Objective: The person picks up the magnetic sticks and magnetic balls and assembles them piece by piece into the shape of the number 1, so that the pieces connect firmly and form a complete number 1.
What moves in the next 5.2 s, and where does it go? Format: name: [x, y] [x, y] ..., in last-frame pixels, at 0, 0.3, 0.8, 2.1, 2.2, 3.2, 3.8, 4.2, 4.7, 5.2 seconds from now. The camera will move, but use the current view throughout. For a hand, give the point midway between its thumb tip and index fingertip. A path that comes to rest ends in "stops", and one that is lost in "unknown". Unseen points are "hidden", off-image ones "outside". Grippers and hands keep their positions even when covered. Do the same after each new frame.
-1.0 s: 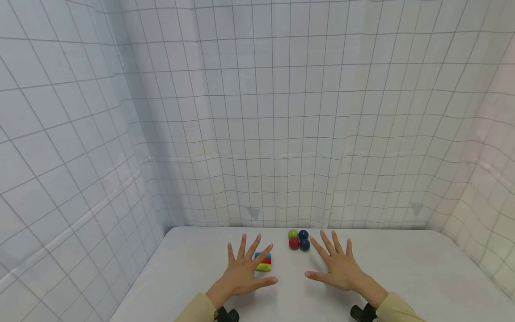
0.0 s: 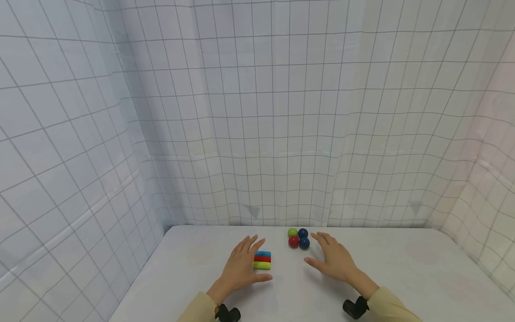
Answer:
yellow-green magnetic stick: [262, 266] [262, 266] [262, 266] [263, 265] [263, 265] [271, 267] [278, 266] [282, 265] [286, 264] [290, 262]
left hand: [260, 257] [259, 259] [258, 263] [258, 267] [258, 267] [265, 269] [272, 268] [274, 268] [279, 266] [283, 264]

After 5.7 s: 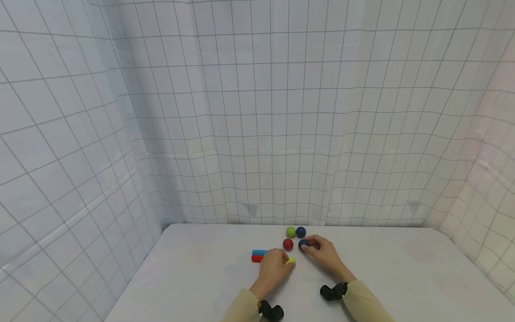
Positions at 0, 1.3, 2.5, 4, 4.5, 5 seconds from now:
yellow-green magnetic stick: [291, 261] [297, 257] [298, 254] stops
left hand: [283, 261] [289, 258] [292, 256] stops

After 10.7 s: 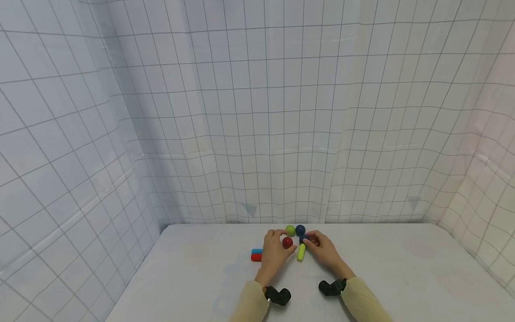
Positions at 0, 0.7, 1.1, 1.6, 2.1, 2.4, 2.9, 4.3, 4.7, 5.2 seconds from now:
red magnetic ball: [287, 242] [287, 242] [287, 242] [288, 246] [289, 247] [289, 249] [289, 252] [292, 259] stops
left hand: [282, 239] [281, 240] [280, 241] [283, 245] [283, 247] [282, 248] [282, 252] [284, 260] stops

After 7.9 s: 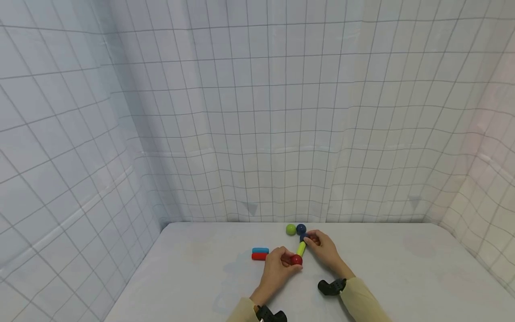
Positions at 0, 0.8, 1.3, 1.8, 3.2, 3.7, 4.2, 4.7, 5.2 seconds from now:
right hand: [297, 236] [298, 236] [298, 237] [299, 237] [299, 251] [297, 255] [296, 259] stops

